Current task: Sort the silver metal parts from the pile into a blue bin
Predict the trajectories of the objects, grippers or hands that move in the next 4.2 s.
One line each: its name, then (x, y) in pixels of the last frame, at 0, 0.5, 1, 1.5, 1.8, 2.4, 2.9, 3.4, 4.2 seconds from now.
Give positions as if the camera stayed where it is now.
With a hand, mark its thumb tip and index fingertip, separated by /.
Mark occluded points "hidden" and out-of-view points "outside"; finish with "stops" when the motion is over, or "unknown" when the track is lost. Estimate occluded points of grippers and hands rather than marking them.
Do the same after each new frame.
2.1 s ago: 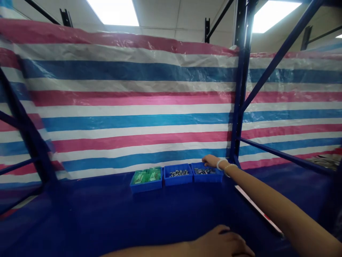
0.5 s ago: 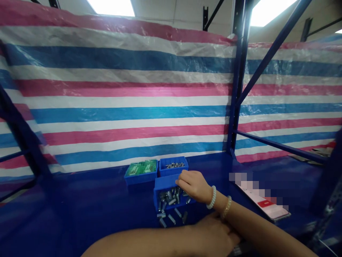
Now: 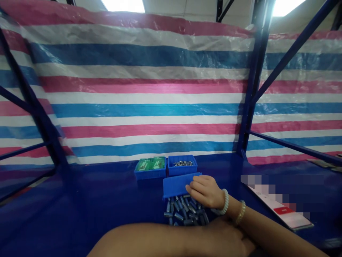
blue plastic bin: (181, 186) (185, 179) (214, 161) (205, 161) stops
blue plastic bin: (182, 165) (182, 165) (182, 165) (182, 165) (182, 166) (180, 179) (178, 179) (180, 172) (184, 163)
right hand: (189, 188)/(190, 192) (195, 183)/(195, 186) (210, 151)/(210, 150) (186, 154)/(185, 152) (179, 159)/(178, 156) (188, 170)/(186, 172) (188, 185)/(184, 185) (191, 175)/(188, 176) (185, 151)/(183, 149)

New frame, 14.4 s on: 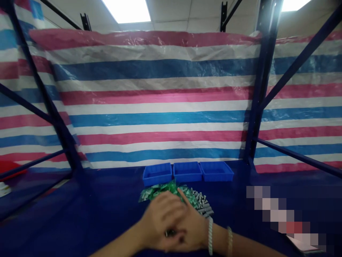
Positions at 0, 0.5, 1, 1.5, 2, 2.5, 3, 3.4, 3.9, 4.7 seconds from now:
bunch of green plastic packets: (166, 196) (178, 213) (189, 199) (177, 202) stops
pile of silver metal parts: (201, 203) (200, 207) (199, 213) (217, 207) stops
left hand: (186, 232)/(189, 207) (172, 254)/(176, 200) (181, 223)/(190, 200) (176, 229)/(175, 191) (175, 200)/(178, 188) (170, 172)/(172, 171) (178, 173)/(179, 171) (180, 196)/(183, 180) (176, 234)/(179, 206) (176, 236)/(177, 212)

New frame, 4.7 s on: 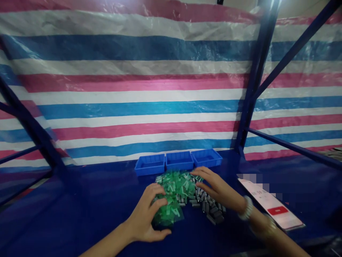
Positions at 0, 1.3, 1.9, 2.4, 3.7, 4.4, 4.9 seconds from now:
silver metal sleeve: hidden hidden (205, 208) (198, 206) (199, 158) stops
silver metal sleeve: hidden hidden hidden hidden hidden (209, 213) (208, 198)
left hand: (169, 230)/(169, 207) (199, 226)/(207, 222) (199, 210)/(200, 201) (195, 204)/(193, 203) (193, 217)/(204, 218) (208, 221)/(207, 207) (208, 214)/(210, 198)
right hand: (197, 187)/(190, 177) (215, 212)/(207, 208) (209, 208)/(206, 207) (203, 208)/(198, 196) (214, 205)/(213, 206) (211, 215)/(203, 211) (207, 201)/(209, 196)

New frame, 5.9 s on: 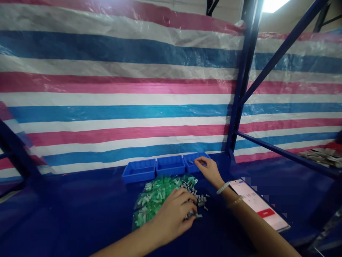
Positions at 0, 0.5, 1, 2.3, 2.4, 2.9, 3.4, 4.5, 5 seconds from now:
silver metal sleeve: hidden hidden hidden hidden hidden (178, 180) (179, 183) (195, 162) hidden
left hand: (193, 215)/(196, 212) (179, 185)/(179, 186) (179, 186)/(180, 181) (196, 218)/(198, 214) (191, 205)/(194, 203) (176, 181)/(180, 182) (175, 195)/(178, 181) (196, 222)/(192, 208) (194, 217)/(195, 210)
right hand: (195, 161)/(194, 164) (179, 180)/(179, 188) (182, 185)/(179, 183) (196, 161)/(195, 162) (193, 162)/(192, 166) (180, 177)/(181, 181) (181, 186)/(178, 183) (196, 164)/(195, 162) (194, 165)/(193, 168)

